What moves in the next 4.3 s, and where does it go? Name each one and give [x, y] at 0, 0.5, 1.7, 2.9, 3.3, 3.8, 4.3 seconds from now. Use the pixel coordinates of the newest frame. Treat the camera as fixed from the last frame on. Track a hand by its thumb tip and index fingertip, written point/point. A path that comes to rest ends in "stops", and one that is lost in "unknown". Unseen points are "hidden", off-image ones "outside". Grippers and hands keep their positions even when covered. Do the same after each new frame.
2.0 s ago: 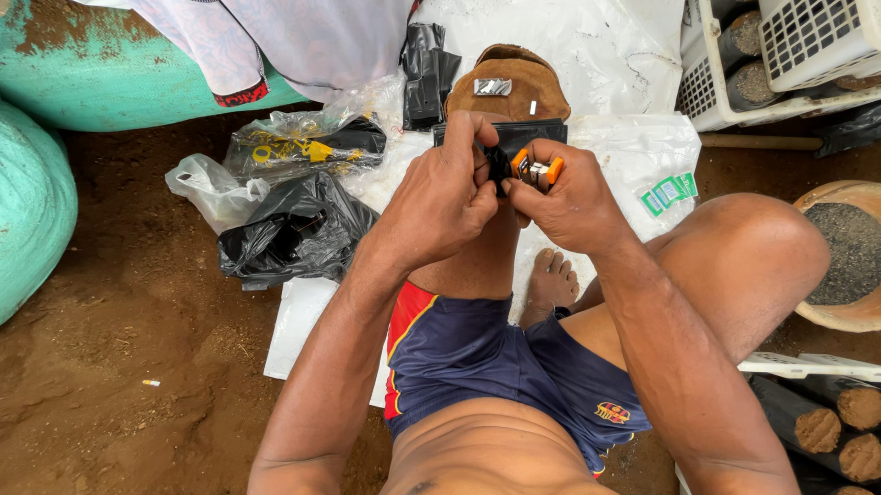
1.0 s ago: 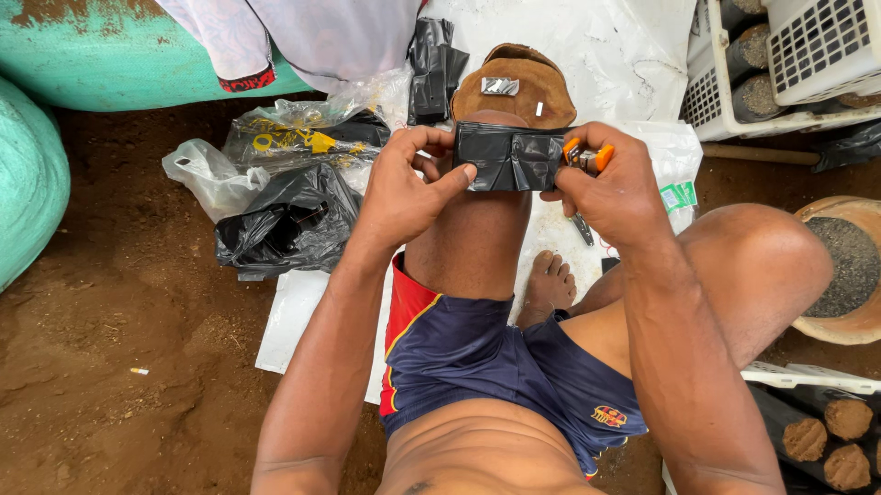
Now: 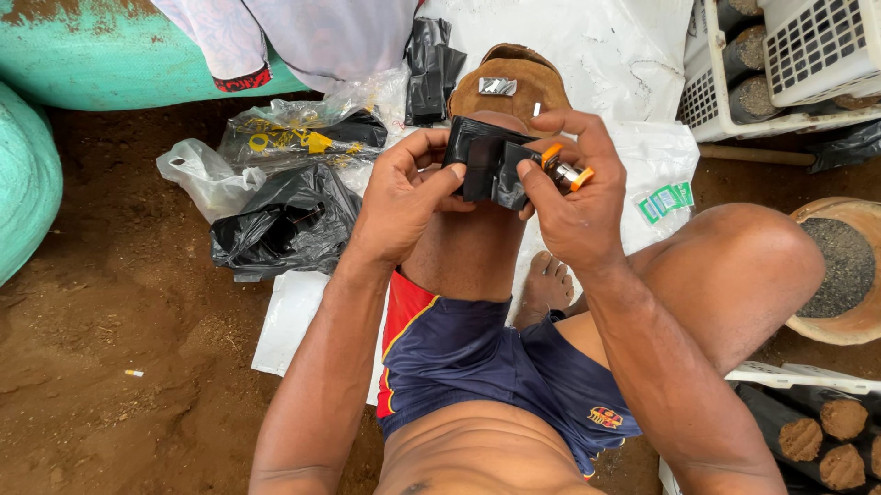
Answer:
orange lighter: [566, 169] [556, 172] [546, 169] [546, 183] [542, 184] [536, 185] [533, 182]
left hand: [463, 170]/[464, 138] [481, 182]/[443, 118] [483, 174]/[473, 154] [509, 197]/[479, 172] [486, 177]/[483, 172] [476, 174]/[474, 176] [483, 187]/[483, 178]
right hand: [518, 166]/[528, 137] [499, 169]/[513, 165] [500, 171]/[508, 144] [500, 169]/[499, 173] [495, 170]/[496, 176] [499, 171]/[496, 176] [499, 181]/[498, 181]

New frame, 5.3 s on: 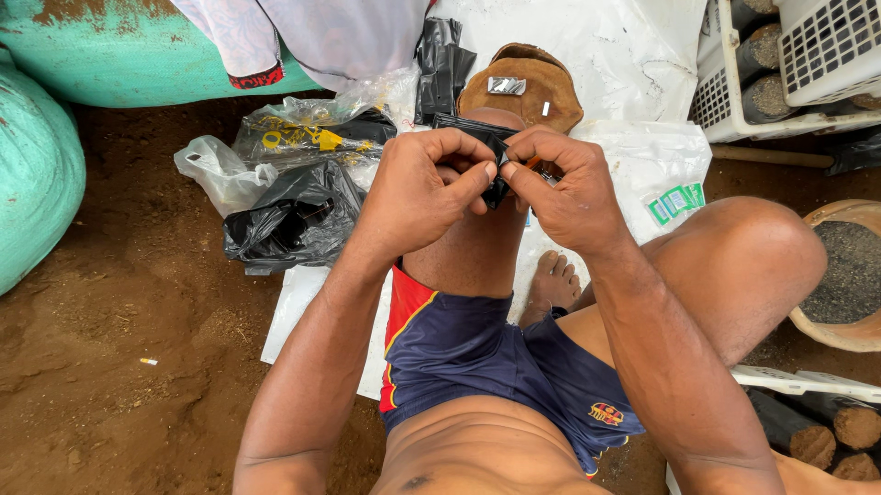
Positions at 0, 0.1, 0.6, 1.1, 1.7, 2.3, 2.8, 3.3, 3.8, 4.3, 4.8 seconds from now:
left hand: [491, 169]/[491, 164] [491, 167]/[490, 161] [491, 162]/[490, 164] [494, 163]/[487, 161] [495, 158]/[486, 156] [487, 182]/[477, 143] [487, 181]/[479, 140] [490, 183]/[475, 145] [492, 192]/[483, 155] [432, 147]/[416, 128] [445, 144]/[446, 143]
right hand: [506, 167]/[504, 165] [506, 166]/[504, 163] [513, 165]/[506, 166] [515, 163]/[512, 167] [515, 159]/[517, 162] [510, 185]/[515, 180] [509, 183]/[517, 179] [513, 180]/[513, 182] [514, 191]/[521, 190] [527, 191]/[528, 188] [501, 191]/[526, 144]

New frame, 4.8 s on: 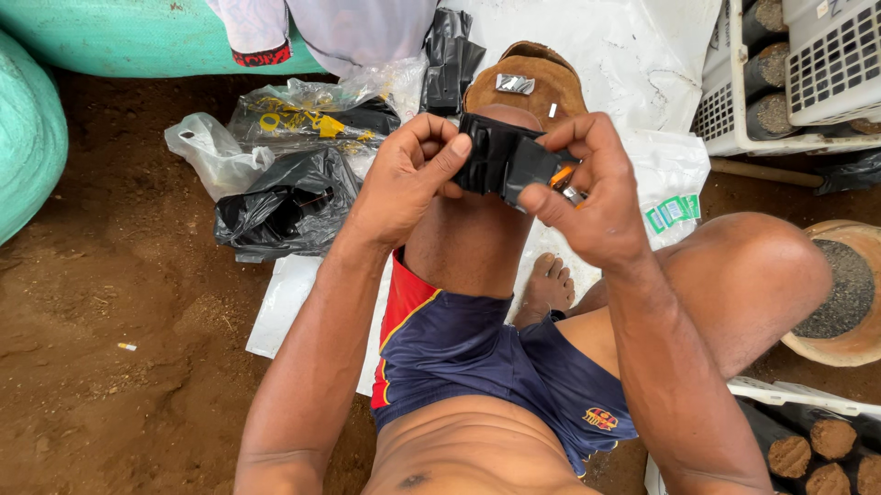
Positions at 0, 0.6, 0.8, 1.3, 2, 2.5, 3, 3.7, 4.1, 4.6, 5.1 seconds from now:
folded black plastic polybags: [501, 159] [522, 170] [509, 165] [496, 167] [506, 159] [501, 161] [505, 158] stops
orange lighter: [567, 183] [573, 177] [575, 175] [566, 176] [553, 178] [553, 177] [550, 182] [549, 186] [550, 183] stops
left hand: [466, 140]/[464, 139] [495, 162]/[488, 97] [472, 152]/[479, 90] [465, 155]/[482, 127] [493, 175]/[459, 133] [477, 169]/[474, 136] [497, 176]/[486, 158] [498, 174]/[485, 160] [497, 167]/[488, 149] [496, 164]/[488, 146] [491, 174]/[490, 140]
right hand: [522, 194]/[549, 147] [539, 182]/[558, 138] [546, 174]/[541, 133] [480, 200]/[516, 176] [506, 179]/[515, 184] [512, 175]/[516, 183] [507, 182]/[510, 184] [505, 181]/[514, 186] stops

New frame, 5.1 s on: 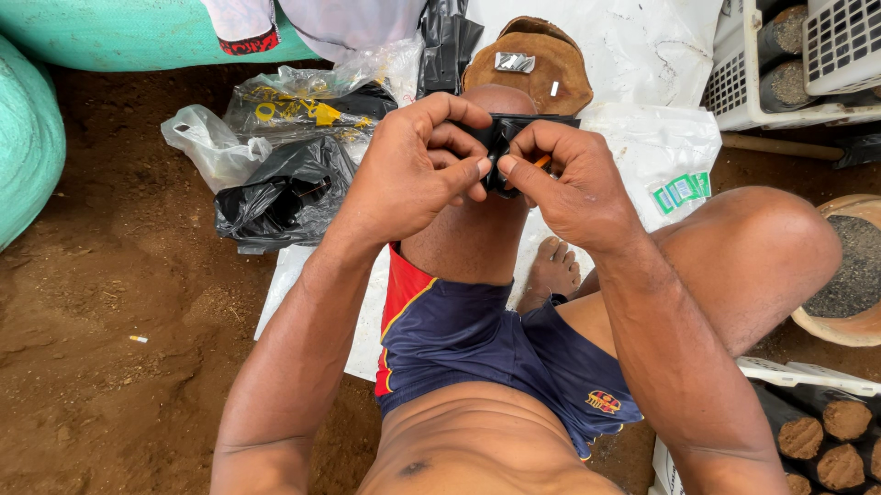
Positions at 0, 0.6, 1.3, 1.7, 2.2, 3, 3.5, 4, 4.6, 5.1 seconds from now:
orange lighter: [544, 164] [548, 171] [547, 173] [550, 175] [558, 165] [545, 168] [544, 172] [534, 180] stops
left hand: [485, 161]/[483, 125] [487, 171]/[489, 136] [494, 177]/[487, 135] [491, 177]/[481, 140] [472, 167]/[467, 133] [482, 185]/[472, 136] [478, 181]/[464, 132] [452, 169]/[441, 133] [464, 177]/[439, 138] [448, 169]/[434, 137]
right hand: [503, 161]/[512, 173] [507, 172]/[515, 166] [508, 176]/[515, 150] [516, 176]/[520, 145] [514, 159]/[515, 146] [507, 164]/[508, 179] [502, 166]/[507, 176] [490, 182]/[485, 161] [492, 185]/[479, 161] [499, 190]/[490, 143]

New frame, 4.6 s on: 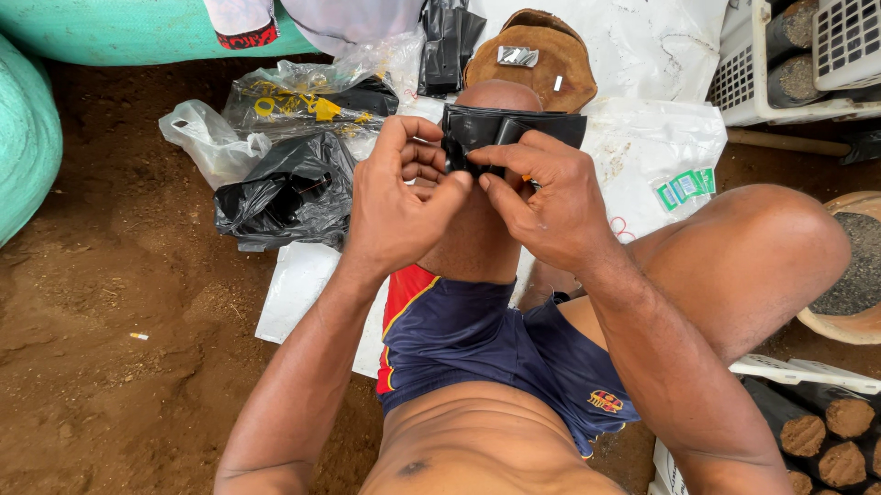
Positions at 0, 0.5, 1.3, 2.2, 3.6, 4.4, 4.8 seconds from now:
folded black plastic polybags: [504, 135] [499, 142] [488, 149] [485, 131] [481, 120] [481, 114] [481, 122]
orange lighter: [531, 183] [536, 182] [550, 171] [565, 177] [528, 158] [511, 164] [514, 165]
left hand: [463, 175]/[437, 135] [447, 166]/[432, 133] [446, 164]/[459, 91] [446, 139]/[449, 112] [442, 168]/[415, 99] [452, 156]/[435, 119] [429, 160]/[436, 114]
right hand: [491, 182]/[478, 158] [499, 187]/[489, 140] [512, 188]/[515, 112] [507, 193]/[524, 127] [479, 139]/[486, 135] [457, 183]/[483, 135] [491, 134]/[489, 110]

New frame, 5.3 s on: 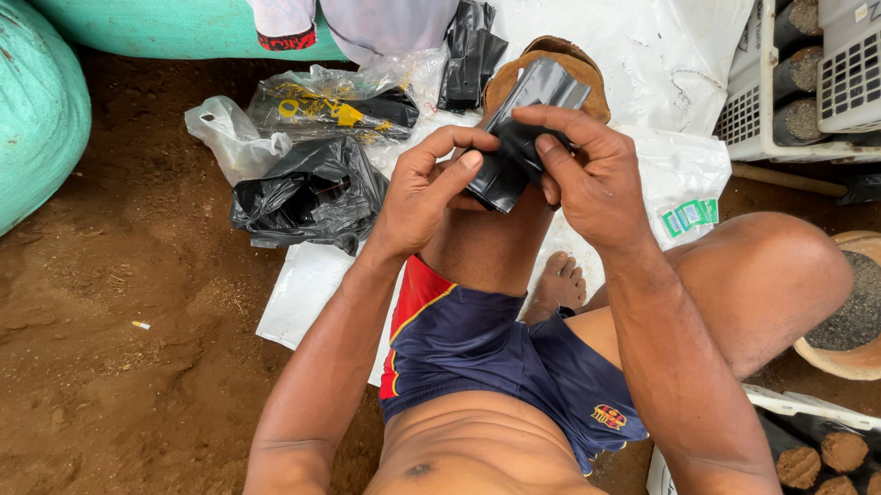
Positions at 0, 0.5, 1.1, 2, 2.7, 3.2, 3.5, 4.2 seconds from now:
orange lighter: [553, 180] [557, 181] [560, 179] [565, 176] [561, 184] [567, 168] [570, 159] [560, 167]
left hand: [471, 158]/[489, 145] [460, 146]/[485, 151] [477, 168]/[495, 133] [473, 175]/[484, 124] [467, 157]/[473, 119] [468, 151]/[476, 121] [456, 148]/[466, 124] [459, 145]/[463, 124]
right hand: [539, 143]/[522, 124] [498, 206]/[524, 160] [542, 149]/[540, 144] [505, 169]/[520, 156] [524, 154]/[504, 128] [529, 154]/[534, 113] [531, 144]/[530, 111] [501, 163]/[523, 144]

